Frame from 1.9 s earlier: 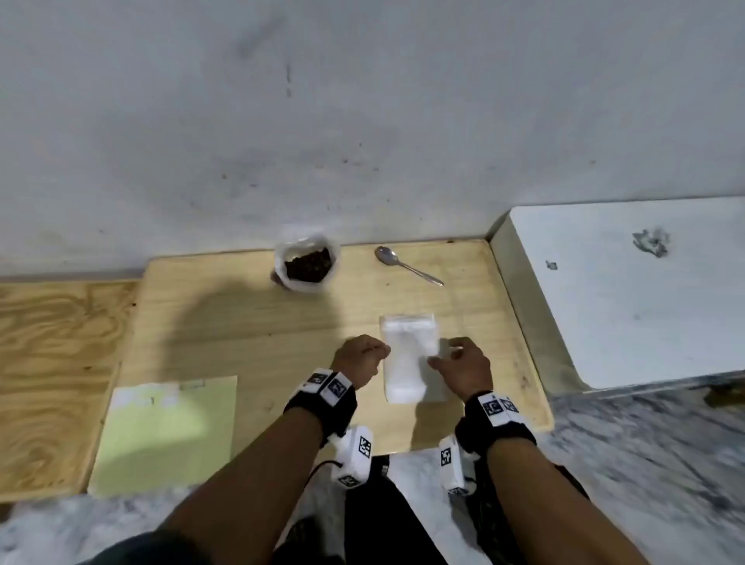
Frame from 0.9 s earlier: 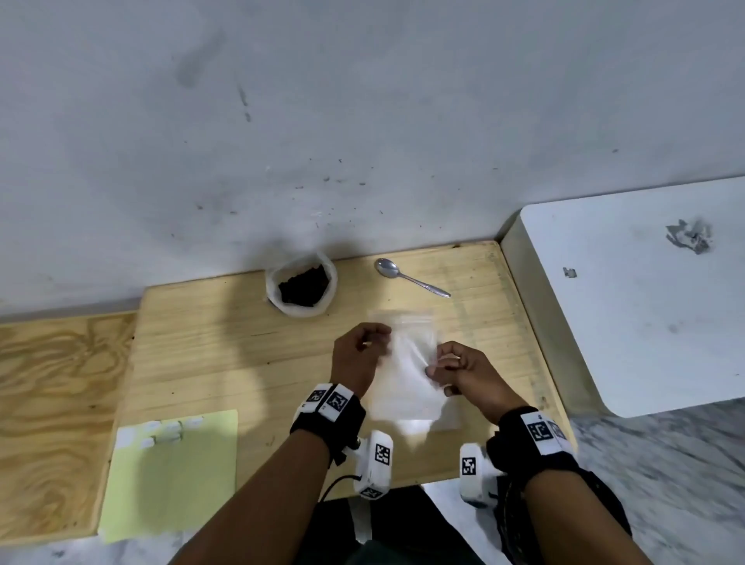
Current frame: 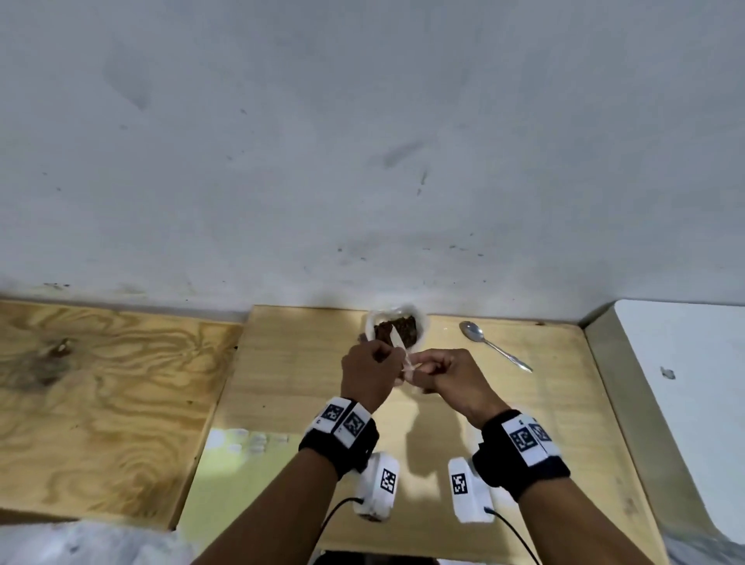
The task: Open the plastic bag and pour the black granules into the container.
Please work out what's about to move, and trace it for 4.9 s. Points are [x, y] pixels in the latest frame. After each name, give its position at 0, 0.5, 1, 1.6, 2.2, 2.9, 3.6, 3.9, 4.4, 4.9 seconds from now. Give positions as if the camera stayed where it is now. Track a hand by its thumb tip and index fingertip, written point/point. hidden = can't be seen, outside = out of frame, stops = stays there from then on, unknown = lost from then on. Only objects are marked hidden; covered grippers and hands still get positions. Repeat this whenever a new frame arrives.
clear zip plastic bag: [403, 361] [407, 383] [414, 382] [406, 386] [376, 354] [382, 341] [368, 343] stops
metal spoon: [494, 346] [494, 346] [494, 346] [494, 346] [491, 344] [487, 346] [439, 321] [425, 334] stops
left hand: [405, 351]/[404, 364] [401, 358]/[388, 373] [423, 369]/[409, 375] [413, 420]/[416, 348] [397, 365]/[372, 333] [406, 347]/[382, 325] [386, 357]/[374, 325] [381, 360]/[372, 323] [372, 363]/[371, 326] [378, 367]/[371, 331]
right hand: [406, 378]/[406, 366] [415, 364]/[428, 371] [432, 382]/[411, 371] [406, 397]/[415, 383] [508, 359]/[509, 355] [516, 354]/[511, 358] [454, 311]/[458, 316] [438, 328]/[437, 328] [442, 332]/[439, 332] [442, 323]/[441, 322]

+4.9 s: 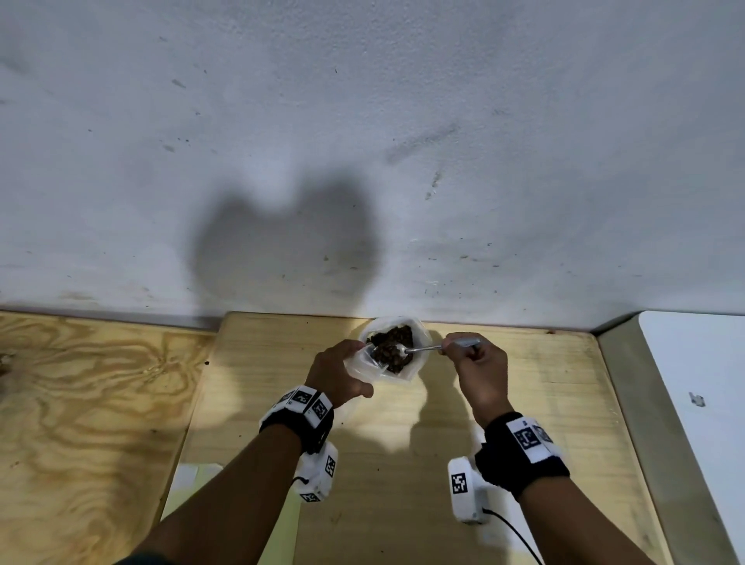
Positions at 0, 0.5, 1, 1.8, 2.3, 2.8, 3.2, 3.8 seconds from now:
clear zip plastic bag: [360, 370] [362, 365] [361, 358] stops
metal spoon: [426, 348] [425, 330] [424, 334] [420, 345] [437, 337] [396, 327] [432, 323] [422, 355]
left hand: [372, 394]/[363, 348] [372, 388]/[363, 344] [368, 380]/[365, 335] [368, 380]/[366, 333] [370, 380]/[361, 330] stops
right hand: [448, 345]/[447, 344] [445, 328]/[446, 323] [439, 338]/[438, 334] [434, 350]/[435, 345] [459, 339]/[458, 338] [406, 320]/[402, 316] [443, 321]/[442, 315] [428, 359]/[424, 354]

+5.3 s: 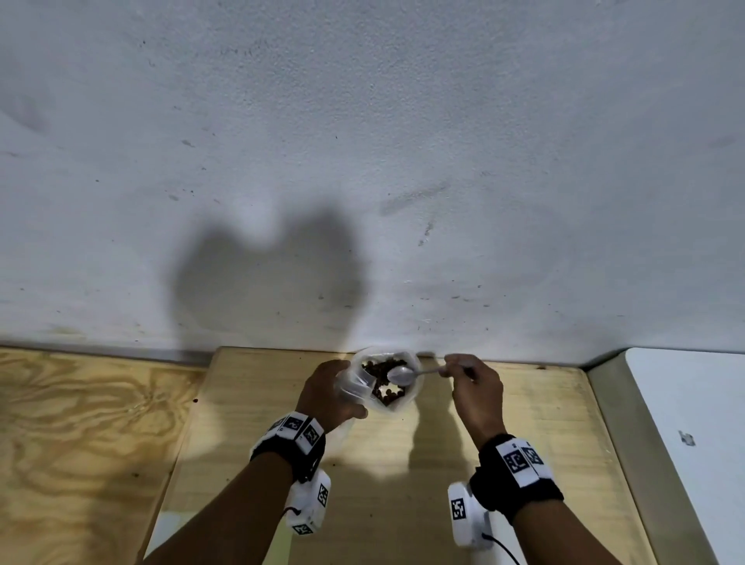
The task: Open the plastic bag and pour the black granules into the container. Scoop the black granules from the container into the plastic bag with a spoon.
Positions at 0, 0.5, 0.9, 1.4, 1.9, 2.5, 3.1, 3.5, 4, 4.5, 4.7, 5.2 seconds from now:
clear zip plastic bag: [353, 391] [360, 400] [388, 419] [415, 420] [416, 427] [424, 416] [390, 539] outside outside stops
clear zip plastic bag: [505, 542] [505, 542] [505, 542] [505, 542] [505, 542] [505, 542] [505, 542] [505, 542] [505, 542] [503, 531] [504, 530] [490, 529]
metal spoon: [427, 373] [414, 386] stops
left hand: [366, 415]/[347, 365] [383, 417]/[363, 359] [413, 416]/[399, 360] [390, 357]/[389, 363] [405, 373]/[396, 386] [391, 365]/[395, 383] [351, 560]/[368, 534] outside outside/[392, 560] [493, 541]/[485, 523] [489, 535]/[479, 516] [454, 475]/[473, 468]
right hand: [453, 362]/[445, 361] [435, 383]/[427, 372] [417, 394]/[426, 402] [441, 374]/[447, 354] [441, 381]/[449, 394] [459, 397]/[477, 396] [417, 564]/[412, 539] outside outside [501, 552]/[537, 512] [519, 548]/[535, 523] [518, 537]/[544, 532]

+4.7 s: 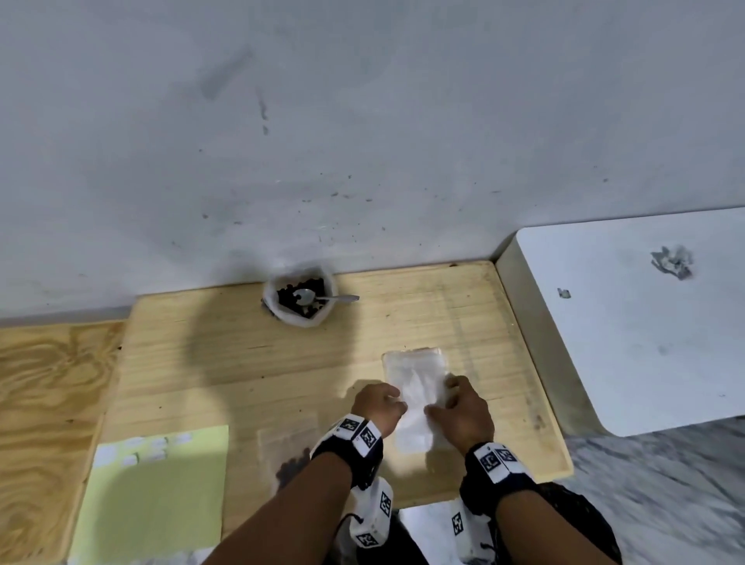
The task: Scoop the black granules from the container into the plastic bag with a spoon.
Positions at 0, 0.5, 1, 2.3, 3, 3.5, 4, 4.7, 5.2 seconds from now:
clear zip plastic bag: [418, 398] [387, 388] [307, 355] [256, 324] [267, 307] [258, 321] [257, 316] [275, 296] [277, 311]
left hand: [403, 404]/[398, 394] [356, 355]/[369, 343] [313, 328]/[314, 326] [242, 313]/[228, 338] [273, 346]/[266, 273] [269, 359]/[268, 278] [269, 349]/[262, 285] [290, 303]/[272, 307] [289, 328]/[276, 294]
right hand: [429, 408]/[442, 387] [409, 388]/[429, 379] [337, 360]/[328, 351] [283, 300]/[279, 302] [264, 323]/[265, 304] [254, 339]/[257, 323] [262, 328]/[255, 312] [341, 290]/[345, 297] [314, 302]/[321, 305]

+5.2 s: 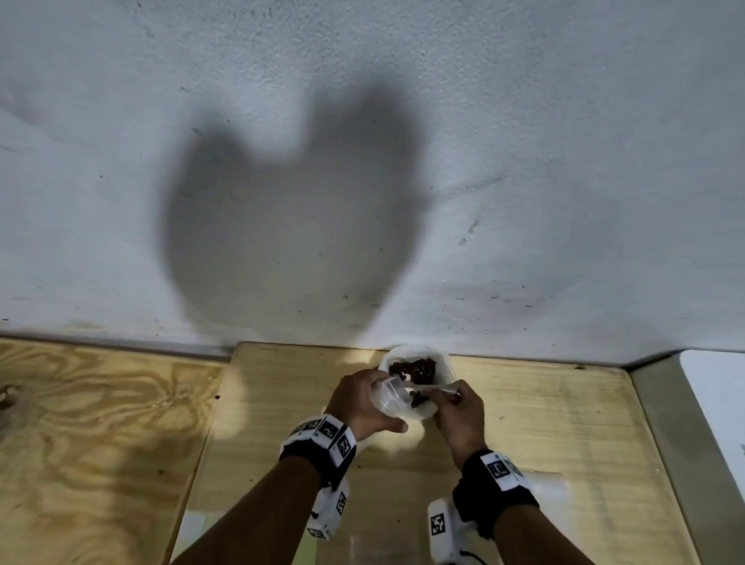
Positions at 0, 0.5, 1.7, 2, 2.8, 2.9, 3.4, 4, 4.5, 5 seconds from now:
metal spoon: [434, 394] [451, 386] [446, 383] [457, 383] [435, 383] [442, 383] [448, 391] [430, 392] [447, 380] [429, 396]
left hand: [408, 430]/[388, 376] [404, 419]/[379, 367] [408, 417]/[380, 379] [410, 419]/[381, 376] [401, 420]/[378, 365] [400, 420]/[378, 365] [405, 418]/[377, 367] [404, 417]/[375, 366] [399, 421]/[376, 365] [404, 428]/[384, 370]
right hand: [428, 394]/[437, 399] [470, 393]/[475, 396] [467, 388]/[482, 405] [471, 386]/[481, 398] [451, 393]/[459, 398] [464, 393]/[472, 397] [473, 395]/[491, 408] [450, 399]/[468, 415] [462, 382]/[472, 394] [423, 398]/[435, 408]

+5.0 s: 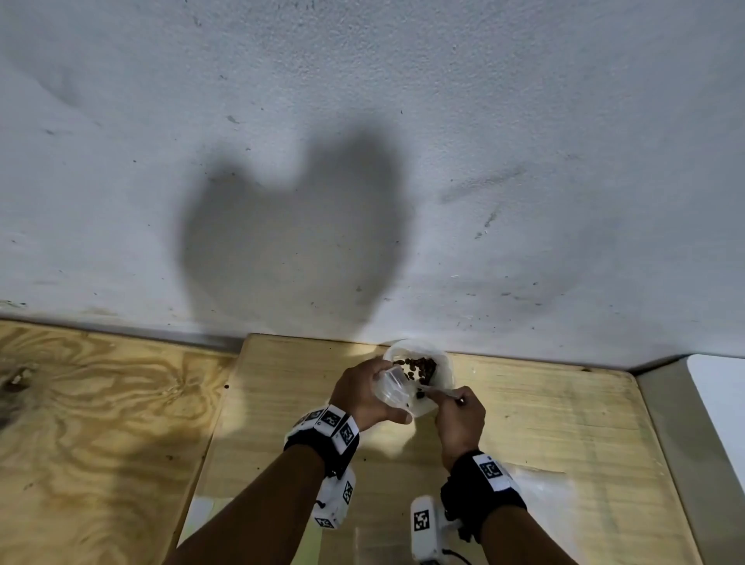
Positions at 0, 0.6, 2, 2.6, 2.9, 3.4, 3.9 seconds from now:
metal spoon: [436, 391] [465, 383] [426, 391] [458, 380] [453, 388] [440, 389] [449, 382]
left hand: [412, 421]/[393, 365] [407, 415]/[383, 357] [405, 418]/[387, 361] [402, 413]/[380, 357] stops
right hand: [430, 393]/[442, 403] [489, 393]/[503, 402] [422, 395]/[436, 403] [481, 392]/[500, 399] [481, 395]/[501, 409] [458, 398]/[481, 418] [462, 391]/[469, 396]

